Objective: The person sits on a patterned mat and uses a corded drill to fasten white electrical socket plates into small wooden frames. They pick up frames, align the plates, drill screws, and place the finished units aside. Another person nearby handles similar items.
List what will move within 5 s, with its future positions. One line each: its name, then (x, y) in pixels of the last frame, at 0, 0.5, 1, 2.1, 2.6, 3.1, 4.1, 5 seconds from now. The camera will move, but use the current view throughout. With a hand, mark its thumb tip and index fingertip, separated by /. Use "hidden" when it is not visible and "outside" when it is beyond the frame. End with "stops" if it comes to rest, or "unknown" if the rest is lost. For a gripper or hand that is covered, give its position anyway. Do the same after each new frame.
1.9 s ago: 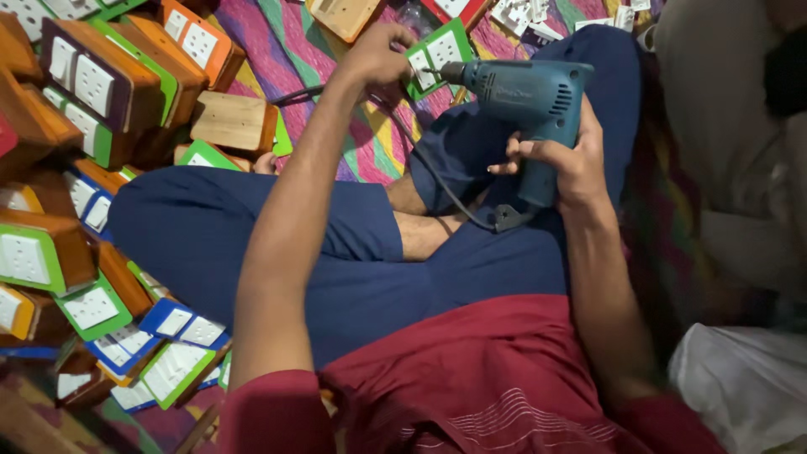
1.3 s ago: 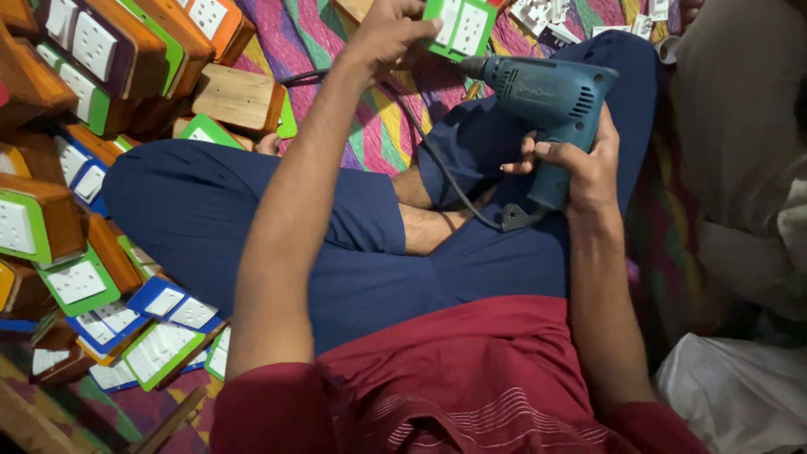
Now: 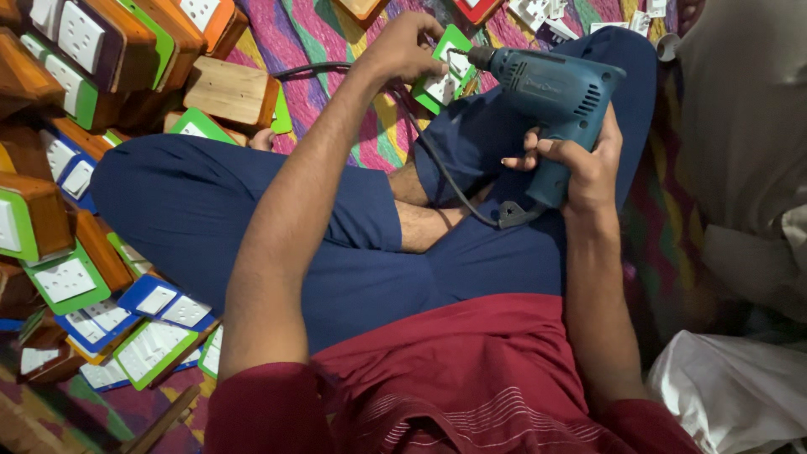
teal corded drill: (557, 96) (556, 88) (592, 82) (568, 115) (582, 88) stops
green socket plate: (446, 69) (445, 64) (481, 57) (559, 56) (586, 87) (594, 84) (537, 37) outside
left hand: (444, 71)/(442, 44) (440, 64)/(434, 41) (471, 51)/(470, 32) outside/(549, 9) (598, 41)/(585, 51) (606, 33)/(586, 52) (533, 79)/outside (480, 5)/outside
right hand: (547, 145)/(560, 91) (541, 135)/(558, 78) (590, 115)/(609, 71) (602, 124)/(646, 95) (605, 89)/(630, 70) (558, 116)/(658, 71) (621, 90)/(633, 73) (612, 84)/(622, 63)

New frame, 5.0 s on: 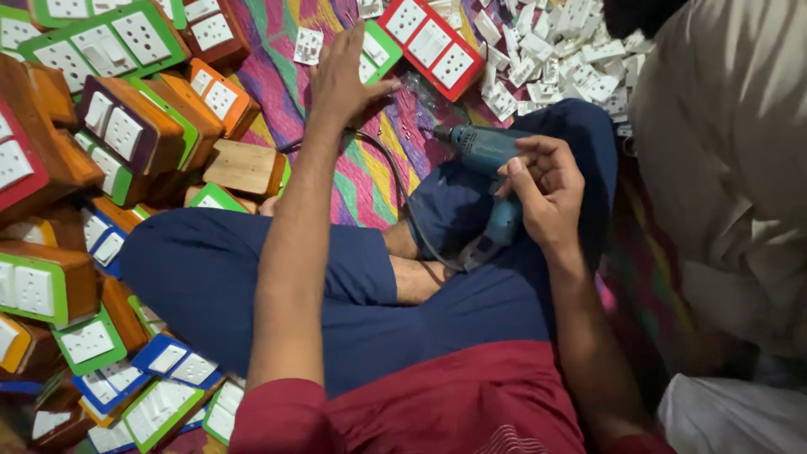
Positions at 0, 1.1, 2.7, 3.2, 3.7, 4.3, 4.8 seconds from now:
teal corded drill: (494, 154) (494, 154) (494, 154) (494, 154) (494, 154) (494, 154) (517, 153)
green socket plate: (372, 54) hidden hidden outside outside hidden hidden
red socket plate: (429, 44) (429, 44) (429, 44) (429, 44) (429, 44) (429, 44) (452, 58)
long wooden box frame: hidden hidden hidden hidden hidden (439, 92) (456, 76)
left hand: (400, 90)/(358, 16) (416, 98)/(392, 82) unknown
right hand: (514, 161)/(521, 141) (516, 180)/(520, 162) (528, 167)/(534, 152) (525, 184)/(528, 168) (529, 189)/(531, 174) (542, 218)/(565, 212) (496, 184)/(540, 171)

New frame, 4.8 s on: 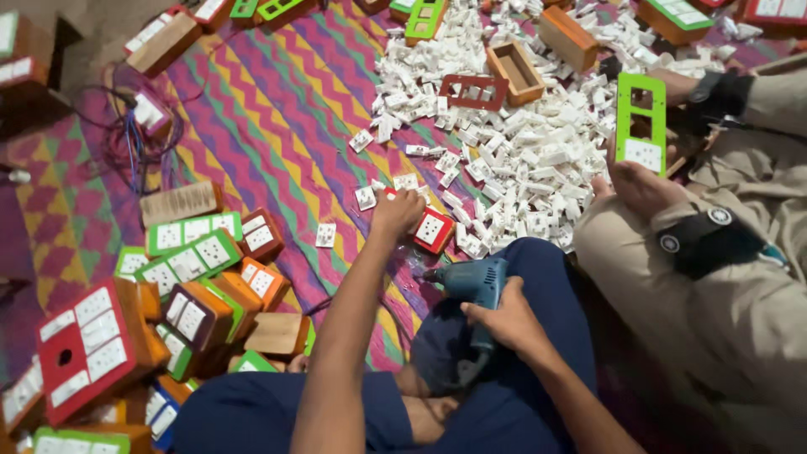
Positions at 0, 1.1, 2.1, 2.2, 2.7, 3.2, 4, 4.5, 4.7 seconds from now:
teal corded drill: (477, 281) (466, 308) (580, 269) (562, 270) (492, 299) (512, 260) (471, 317) (467, 327) (466, 327)
red socket plate: (422, 224) (369, 256) (339, 292) (327, 306) (321, 298) (344, 282) (369, 297) stops
long wooden box frame: (426, 236) hidden hidden (338, 262) stops
left hand: (417, 209)/(418, 200) (390, 277)/(348, 258) (357, 290)/(333, 269) (347, 299)/(319, 285) (336, 294)/(302, 287) (353, 277)/(324, 263) (371, 285)/(366, 268) (366, 285)/(363, 265) (357, 275)/(364, 272)
right hand: (466, 307)/(500, 291) (462, 325)/(468, 313) (583, 328)/(556, 280) (573, 326)/(544, 277) (513, 339)/(480, 294) (527, 295)/(502, 281) (504, 359)/(464, 325) (498, 371)/(465, 346) (497, 370)/(462, 347)

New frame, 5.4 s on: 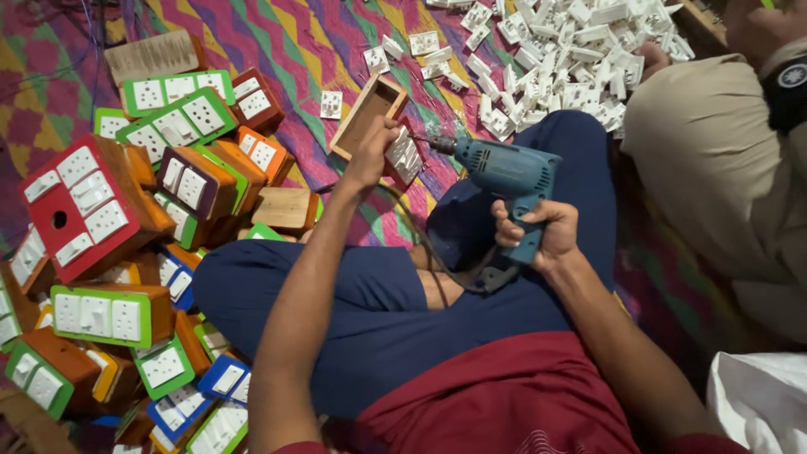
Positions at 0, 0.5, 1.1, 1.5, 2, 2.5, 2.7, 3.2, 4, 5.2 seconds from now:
teal corded drill: (511, 172) (502, 176) (501, 180) (499, 179) (498, 178) (499, 178) (500, 178) (493, 179) (490, 184) (487, 189)
left hand: (391, 133)/(397, 133) (388, 115)/(391, 133) (387, 119)/(396, 125) (387, 112)/(394, 134) (386, 112)/(392, 118) (383, 117)/(401, 133) (384, 122)/(400, 139) (369, 109)/(371, 146) (369, 131)/(382, 155) (377, 133)/(381, 142)
right hand: (534, 213)/(500, 200) (507, 212)/(487, 201) (506, 215)/(486, 191) (503, 208)/(482, 190) (501, 210)/(481, 191) (502, 212)/(488, 201) (503, 211)/(487, 197) (505, 218)/(482, 195) (495, 220)/(478, 196) (492, 221)/(477, 202)

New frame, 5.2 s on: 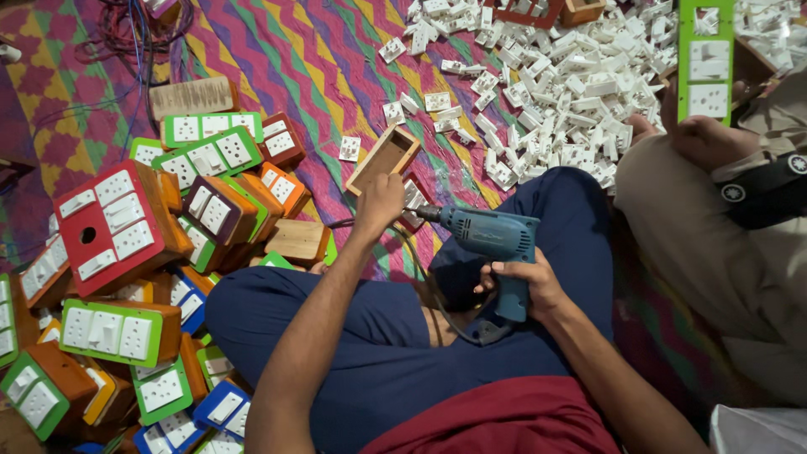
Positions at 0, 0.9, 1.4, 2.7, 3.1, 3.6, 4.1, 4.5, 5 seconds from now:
teal corded drill: (494, 236) (515, 218) (509, 215) (505, 215) (505, 215) (506, 215) (502, 213) (503, 214) (493, 228)
left hand: (393, 178)/(395, 187) (401, 157)/(417, 176) (400, 155)/(409, 177) (399, 157)/(414, 179) (401, 157)/(412, 174) (401, 159)/(408, 158) (401, 164)/(410, 159) (398, 160)/(413, 175) (387, 170)/(389, 157)
right hand: (499, 266)/(484, 248) (524, 251)/(502, 236) (518, 247)/(496, 233) (515, 246)/(495, 233) (515, 247)/(494, 234) (515, 242)/(495, 235) (510, 237)/(494, 232) (507, 246)/(493, 229) (508, 264)/(486, 240)

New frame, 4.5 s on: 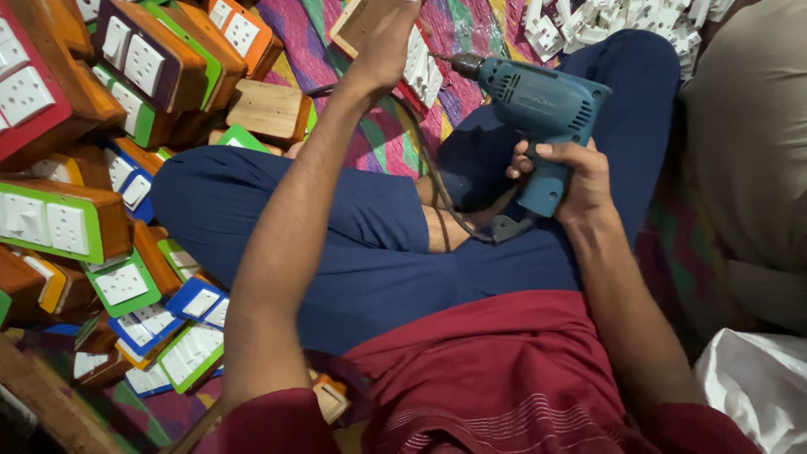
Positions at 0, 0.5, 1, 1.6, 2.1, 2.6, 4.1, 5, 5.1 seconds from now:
teal corded drill: (547, 102) (531, 122) (533, 121) (531, 120) (530, 122) (528, 121) (543, 109) (542, 120) (541, 124)
left hand: (407, 5)/(425, 31) (390, 21)/(393, 0) (393, 33)/(397, 5) (392, 2)/(410, 61) (396, 12)/(397, 24) (394, 13)/(405, 32) (398, 14)/(424, 55) (399, 4)/(417, 55) (398, 4)/(415, 56)
right hand: (545, 148)/(528, 122) (541, 172)/(517, 136) (540, 171)/(517, 134) (533, 163)/(514, 130) (530, 164)/(513, 134) (534, 164)/(512, 136) (547, 151)/(528, 127) (552, 165)/(530, 140) (551, 170)/(530, 141)

